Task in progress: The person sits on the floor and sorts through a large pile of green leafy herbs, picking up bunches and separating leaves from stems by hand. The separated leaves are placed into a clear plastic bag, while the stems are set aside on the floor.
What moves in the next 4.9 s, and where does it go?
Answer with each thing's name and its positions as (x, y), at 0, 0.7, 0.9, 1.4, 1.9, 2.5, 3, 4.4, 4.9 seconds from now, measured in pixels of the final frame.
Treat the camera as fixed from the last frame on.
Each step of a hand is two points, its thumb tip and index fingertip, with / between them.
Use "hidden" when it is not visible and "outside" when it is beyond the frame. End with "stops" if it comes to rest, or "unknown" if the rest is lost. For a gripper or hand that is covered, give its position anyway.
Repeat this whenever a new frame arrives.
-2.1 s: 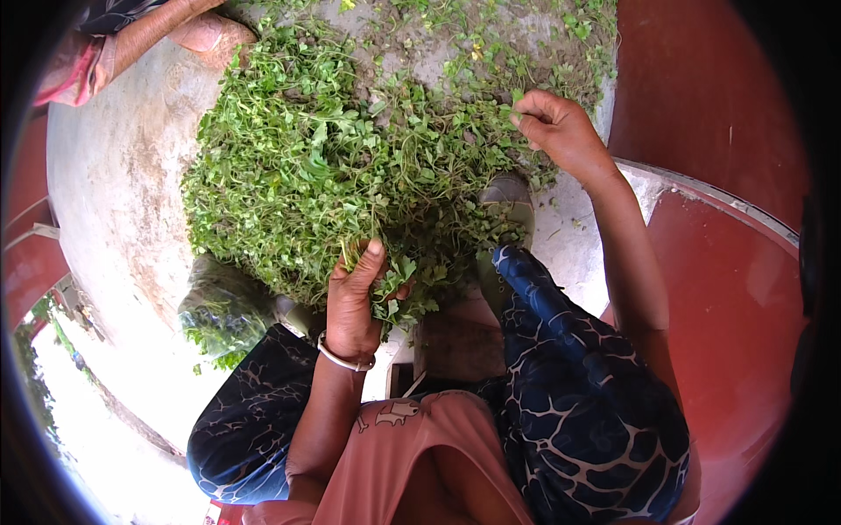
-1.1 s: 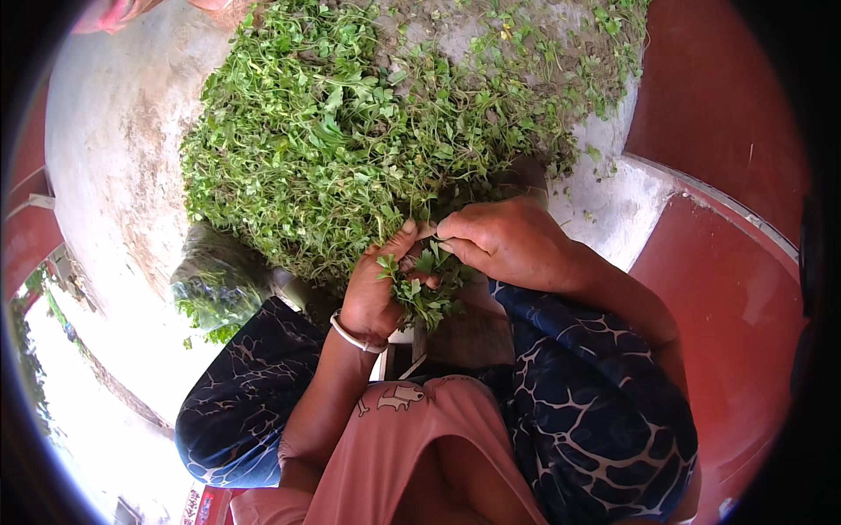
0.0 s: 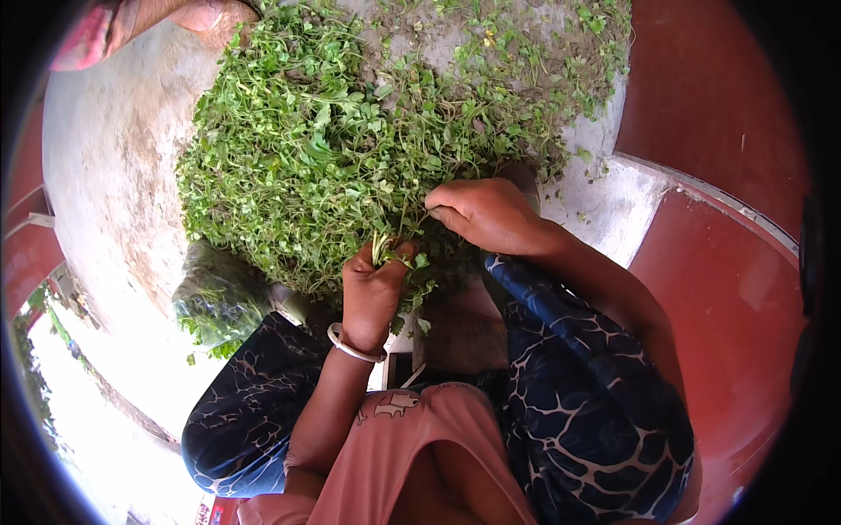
bunch of green herb sprigs: (397, 266) (379, 261) (383, 267) (376, 268) (417, 265) (410, 264) (369, 265) (390, 259) (408, 250)
green herb sprig: hidden hidden (449, 121) (468, 128) (436, 234) hidden hidden hidden hidden
left hand: (405, 251)/(410, 241) (371, 233)/(375, 228) (380, 235)/(389, 229) (382, 235)/(378, 233) (432, 250)/(429, 231) (418, 254)/(416, 251) (364, 236)/(369, 233) (411, 235)/(403, 219) (434, 241)/(425, 222)
right hand: (440, 214)/(437, 206) (459, 208)/(455, 189) (462, 123)/(455, 109) (507, 128)/(491, 118) (454, 247)/(460, 241) (448, 254)/(456, 248) (459, 255)/(459, 247) (442, 224)/(439, 212) (442, 236)/(440, 223)

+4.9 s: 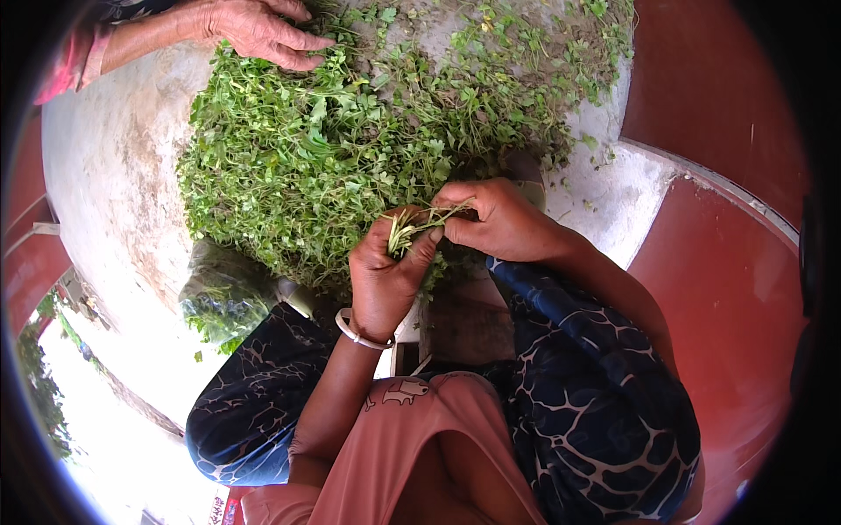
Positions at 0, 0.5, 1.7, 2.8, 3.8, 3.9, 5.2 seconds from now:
bunch of green herb sprigs: (410, 243) (341, 260) (382, 249) (421, 276) (400, 264) (395, 264) (415, 263)
green herb sprig: hidden hidden hidden (486, 147) (487, 176) (475, 182) (442, 214)
left hand: (436, 233)/(427, 214) (318, 211)/(336, 200) (387, 224)/(390, 216) (433, 251)/(442, 244) (408, 225)/(412, 225) (405, 222)/(411, 225) (428, 229)/(433, 217)
right hand: (444, 227)/(443, 215) (467, 201)/(466, 184) (469, 151)/(477, 102) (485, 144)/(490, 145) (523, 177)/(510, 153) (519, 182)/(506, 157) (490, 219)/(474, 203)

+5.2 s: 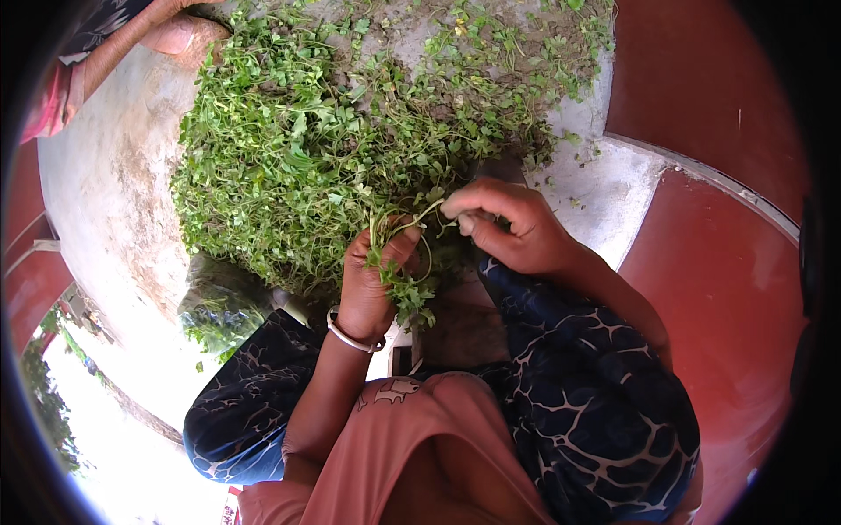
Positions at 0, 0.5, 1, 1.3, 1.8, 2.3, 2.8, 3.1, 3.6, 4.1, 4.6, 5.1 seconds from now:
bunch of green herb sprigs: (397, 270) (406, 277) (386, 259) (391, 257) (373, 237) (369, 246) (371, 269) (381, 262) (384, 246) (404, 247) (410, 255) (404, 263)
green herb sprig: hidden hidden hidden hidden hidden hidden hidden (501, 72) (446, 95) (429, 212) hidden hidden
green herb sprig: hidden hidden hidden hidden hidden hidden hidden hidden hidden hidden (455, 63) (544, 94)
left hand: (407, 237)/(413, 224) (429, 249)/(424, 244) (395, 223)/(399, 227) (399, 215)/(405, 217) (380, 191)/(386, 193) (370, 201)/(379, 206) (377, 226)/(383, 229) (379, 220)/(385, 223) (404, 235)/(396, 218) (418, 234)/(416, 220) (420, 229)/(432, 237) (412, 220)/(424, 232)
right hand: (468, 224)/(450, 209) (440, 235)/(432, 225) (458, 191)/(457, 167) (561, 28)/(568, 8) outside outside (578, 91)/(582, 77) (533, 82)/(533, 67) (523, 115)/(530, 114) (469, 145)/(477, 141) (499, 85)/(495, 80) (567, 111)/(563, 100)

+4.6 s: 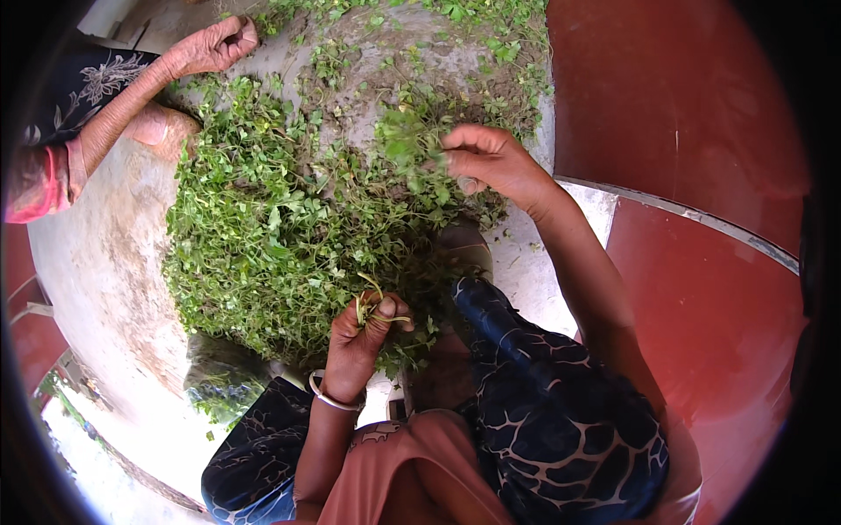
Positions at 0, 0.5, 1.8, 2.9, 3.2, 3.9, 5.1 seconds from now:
bunch of green herb sprigs: (386, 328) (382, 335) (365, 315) (367, 331) (374, 329) (369, 328) (368, 316)
green herb sprig: (407, 142) (494, 153) hidden hidden hidden hidden hidden
green herb sprig: hidden hidden (470, 12) (492, 132) hidden hidden hidden
green herb sprig: hidden hidden hidden hidden (448, 113) (438, 216) hidden
left hand: (392, 306)/(403, 310) (384, 298)/(397, 306) (365, 278)/(376, 285) (364, 294)/(374, 300) (368, 289)/(380, 295) (359, 285)/(373, 291) (359, 285)/(368, 287)
right hand: (449, 158)/(446, 152) (516, 166)/(512, 154) (462, 19)/(491, 18) (520, 140)/(519, 135) (479, 124)/(463, 109) (470, 154)/(468, 174) (425, 221)/(446, 212)

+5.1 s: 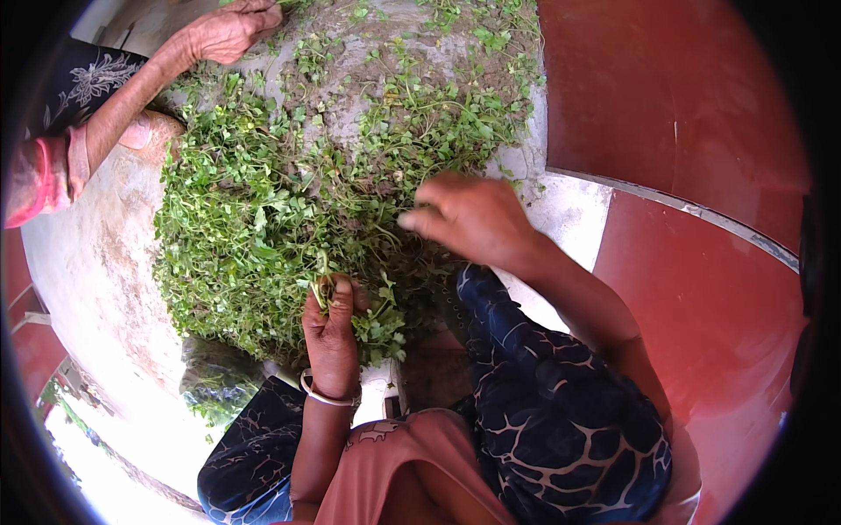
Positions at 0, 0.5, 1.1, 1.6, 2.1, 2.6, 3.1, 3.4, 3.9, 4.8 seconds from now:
bunch of green herb sprigs: (357, 315) (363, 317) (368, 313) (375, 312) (368, 312) (382, 314) (379, 310) (357, 318) (351, 315) (350, 310)
green herb sprig: hidden (464, 139) (388, 281) hidden hidden hidden hidden hidden hidden hidden
green herb sprig: hidden hidden hidden hidden hidden hidden hidden hidden (400, 137) (427, 216)
left hand: (348, 284)/(358, 285) (365, 282)/(364, 280) (360, 271)/(381, 265) (380, 286)/(386, 278) (369, 280)/(382, 277) (379, 291)/(395, 289) (382, 296)/(391, 297) (340, 287)/(356, 294) (330, 277)/(348, 285) (336, 272)/(351, 271)
right hand: (414, 217)/(436, 208) (469, 120)/(473, 121) (407, 287)/(409, 278) (394, 285)/(388, 267) (426, 212)/(417, 218) (408, 273)/(394, 257) (428, 255)/(413, 252) (432, 245)/(424, 239) (423, 157)/(419, 151) (409, 180)/(406, 181)

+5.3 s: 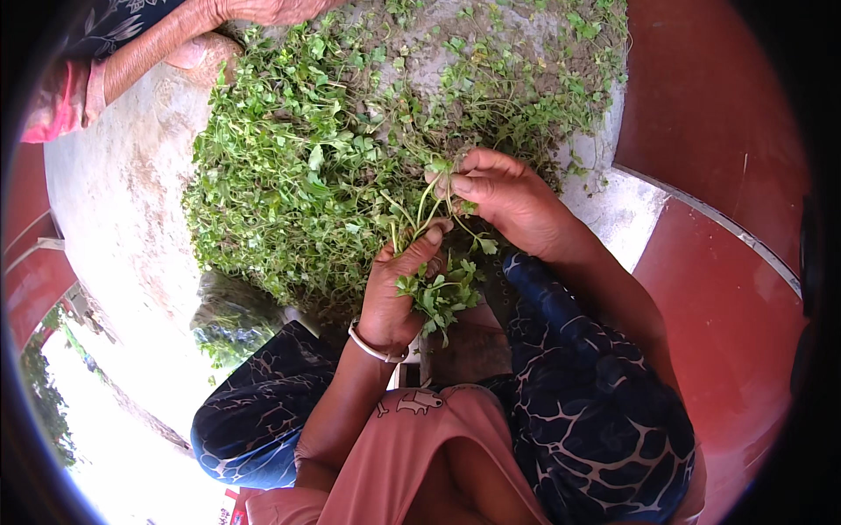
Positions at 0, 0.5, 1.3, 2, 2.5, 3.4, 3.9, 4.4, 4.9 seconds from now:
bunch of green herb sprigs: (427, 273) (428, 265) (425, 273) (393, 258) (447, 268) (407, 258) (422, 271) stops
green herb sprig: (465, 223) (451, 234) hidden hidden hidden hidden hidden hidden hidden
left hand: (434, 229)/(443, 222) (442, 241)/(441, 227) (428, 250)/(436, 242) (400, 227)/(401, 219) (424, 273)/(444, 221) (409, 233)/(416, 233) (419, 233)/(427, 242) (428, 231)/(430, 235) (425, 230)/(425, 234)
right hand: (461, 179)/(454, 184) (447, 221)/(435, 217) (455, 229)/(441, 214) (463, 224)/(462, 221) (463, 238)/(454, 235) (495, 194)/(501, 186) (518, 125)/(524, 121) (540, 156)/(544, 149) (489, 136)/(499, 125)

